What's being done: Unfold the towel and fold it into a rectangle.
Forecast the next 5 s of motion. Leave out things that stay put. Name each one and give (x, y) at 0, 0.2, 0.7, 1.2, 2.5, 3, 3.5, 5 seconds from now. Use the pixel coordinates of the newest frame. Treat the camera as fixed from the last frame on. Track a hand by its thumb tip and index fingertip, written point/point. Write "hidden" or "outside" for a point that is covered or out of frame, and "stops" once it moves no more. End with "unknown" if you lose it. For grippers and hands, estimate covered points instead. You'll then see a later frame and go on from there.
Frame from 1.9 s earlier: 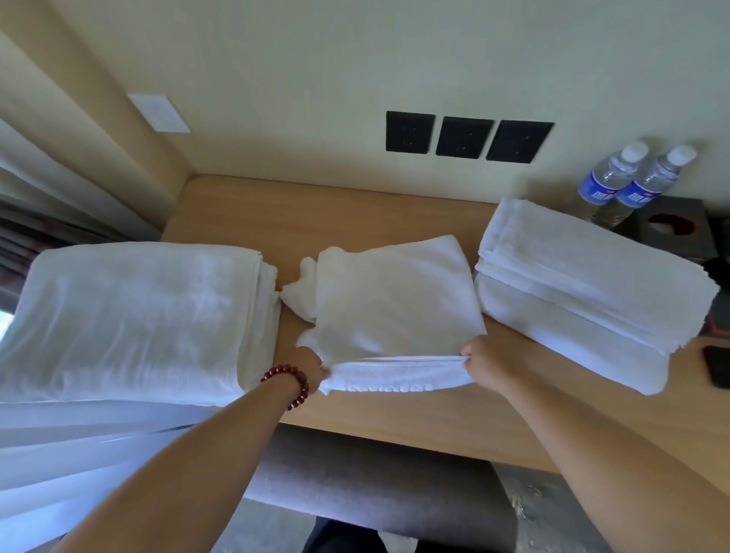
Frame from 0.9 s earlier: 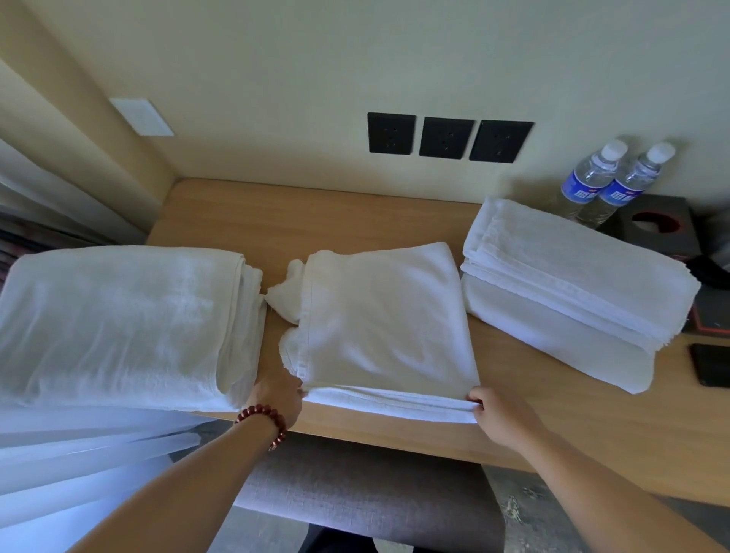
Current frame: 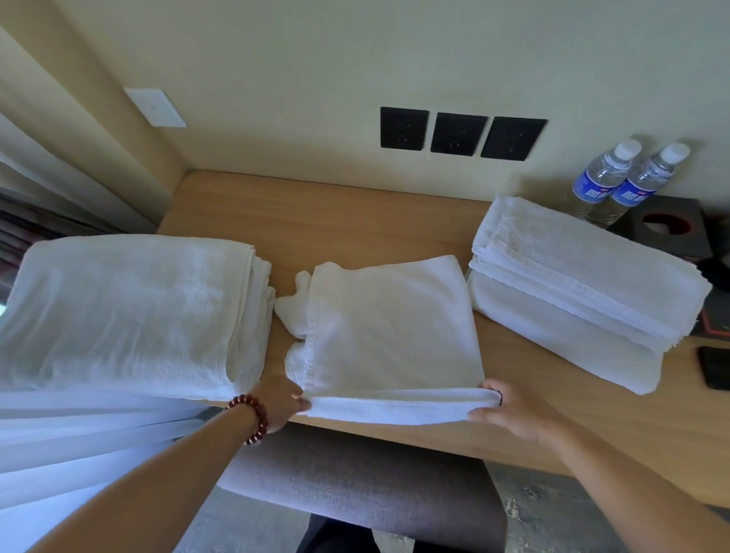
white towel with embossed hotel logo: (395, 342) (393, 336) (392, 322) stops
left hand: (311, 394)/(300, 386) (308, 365)/(298, 363) (306, 333)/(301, 349) (309, 315)/(308, 329) (335, 343)/(322, 318) (373, 358)/(368, 323) (318, 312)/(295, 294) (352, 265)/(340, 238)
right hand: (471, 416)/(478, 408) (477, 383)/(479, 382) (475, 324)/(474, 338) (484, 318)/(476, 323) (452, 353)/(457, 328) (425, 359)/(435, 328) stops

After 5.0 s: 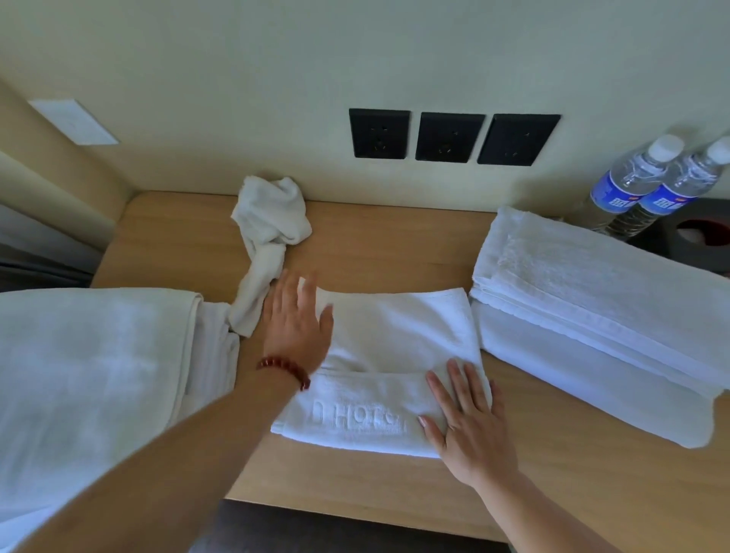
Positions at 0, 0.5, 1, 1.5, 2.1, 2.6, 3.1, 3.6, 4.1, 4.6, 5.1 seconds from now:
white towel with embossed hotel logo: (390, 371) (384, 370) (370, 385) (367, 376) stops
left hand: (327, 306)/(311, 272) (311, 388)/(292, 394) (292, 409)/(274, 413) (342, 396)/(336, 362) (355, 432)/(338, 391) (354, 431)/(337, 394) (358, 327)/(342, 294) (348, 311)/(338, 279) (357, 335)/(337, 306) (365, 342)/(349, 305) (311, 302)/(293, 277)
right hand: (427, 417)/(438, 376) (427, 416)/(438, 375) (418, 428)/(427, 384) (378, 390)/(378, 360) (319, 346)/(312, 311) (334, 341)/(338, 304) (375, 388)/(388, 354) (388, 397)/(400, 356) (395, 338)/(411, 308) (394, 303)/(413, 272) (423, 295)/(423, 269)

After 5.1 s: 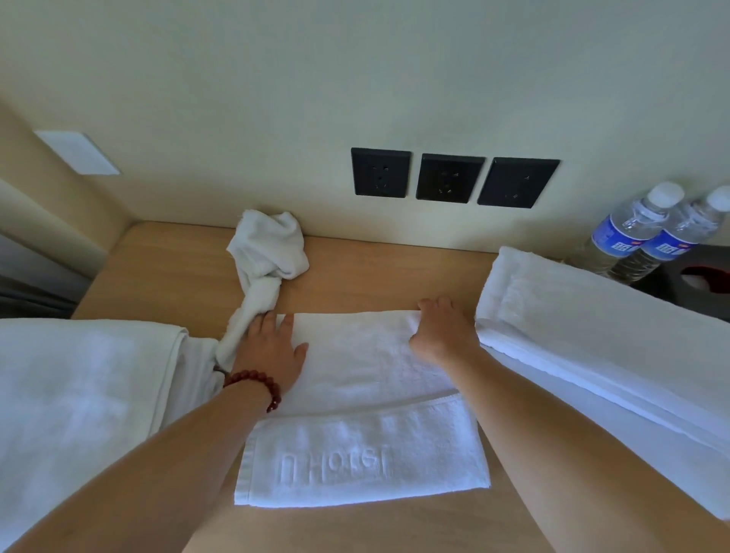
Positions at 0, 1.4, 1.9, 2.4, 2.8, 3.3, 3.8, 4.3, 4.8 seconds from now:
white towel with embossed hotel logo: (363, 405) hidden (351, 411) (345, 443) (349, 461) (349, 475) (345, 486) stops

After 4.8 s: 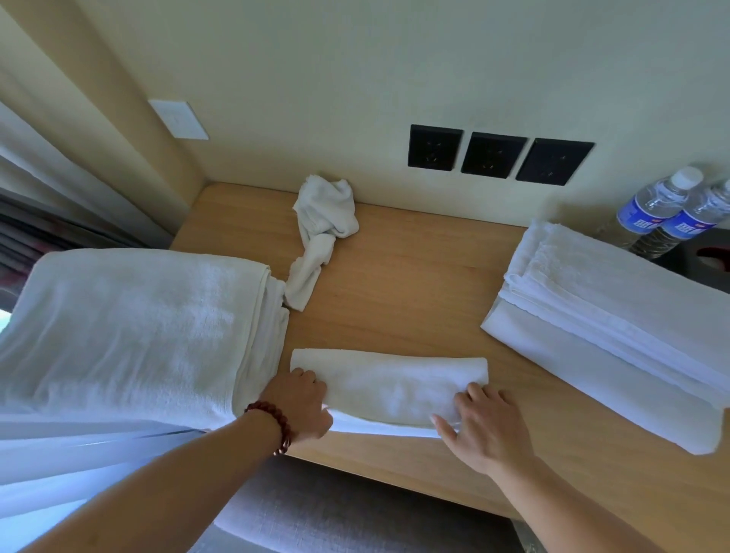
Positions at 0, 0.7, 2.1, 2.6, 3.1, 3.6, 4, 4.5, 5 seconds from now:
white towel with embossed hotel logo: (390, 393) (394, 337) (394, 337) (394, 337) (394, 337) (394, 337) (394, 337) (398, 339) (397, 343)
left hand: (328, 406)/(313, 398) (356, 380)/(348, 344) (375, 339)/(365, 309) (370, 344)/(360, 312) (382, 326)/(363, 297) (351, 318)/(335, 296) (342, 324)/(324, 305) (323, 317)/(297, 318) (345, 311)/(302, 313)
right hand: (442, 418)/(470, 427) (398, 415)/(415, 375) (406, 339)/(423, 310) (424, 349)/(441, 321) (423, 337)/(440, 307) (398, 329)/(410, 304) (397, 330)/(410, 303) (462, 327)/(494, 328) (456, 323)/(472, 341)

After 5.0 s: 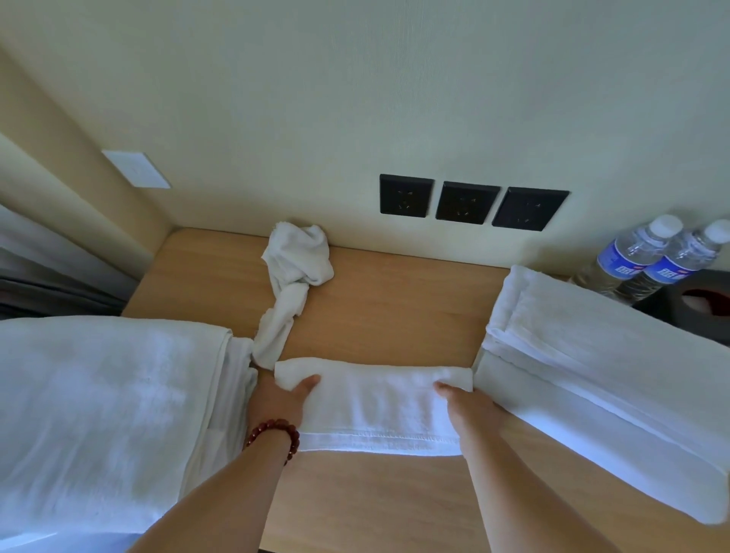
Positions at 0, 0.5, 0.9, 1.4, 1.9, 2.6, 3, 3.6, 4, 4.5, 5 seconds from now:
white towel with embossed hotel logo: (374, 408) (365, 340) (411, 292) (579, 297) (666, 340) (644, 352) (638, 354) stops
left hand: (318, 371)/(272, 371) (301, 303)/(259, 314) (331, 233)/(289, 244) (491, 218)/(441, 223) (581, 253)/(520, 243) (557, 275)/(501, 267) (592, 293)/(578, 251) (600, 331)/(585, 289) (513, 284)/(493, 249) (312, 294)/(284, 268) (288, 311)/(285, 313)
right hand: (438, 379)/(457, 397) (449, 303)/(475, 309) (514, 256)/(534, 274) (690, 284)/(689, 316) outside outside (687, 347)/(715, 324) (663, 359)/(688, 331) (656, 337)/(675, 316) (442, 352)/(435, 334) (426, 361)/(416, 341)

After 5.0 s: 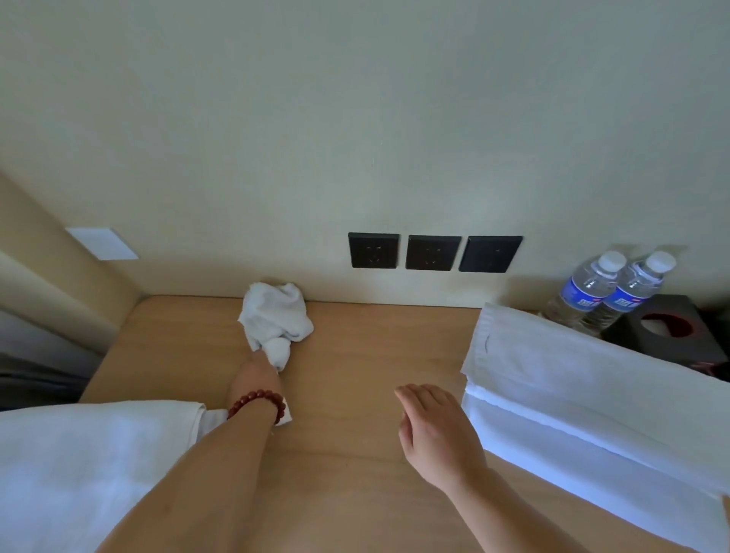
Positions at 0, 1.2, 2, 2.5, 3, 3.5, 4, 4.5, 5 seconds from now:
plain white hand towel: (274, 331) (328, 324) (343, 360) (431, 347) (437, 317) (426, 343) (404, 348) (423, 287) (422, 254)
left hand: (266, 375)/(262, 378) (336, 256)/(340, 272) (281, 69)/(273, 143) (422, 42)/(421, 79) (351, 7)/(395, 33) (327, 15)/(369, 79) (297, 82)/(339, 69) (243, 126)/(284, 97) (234, 47)/(217, 83)
right hand: (411, 416)/(399, 395) (320, 309)/(328, 270) (310, 144)/(343, 144) outside/(389, 41) outside/(395, 11) (417, 16)/(446, 13) (340, 123)/(352, 135) outside outside

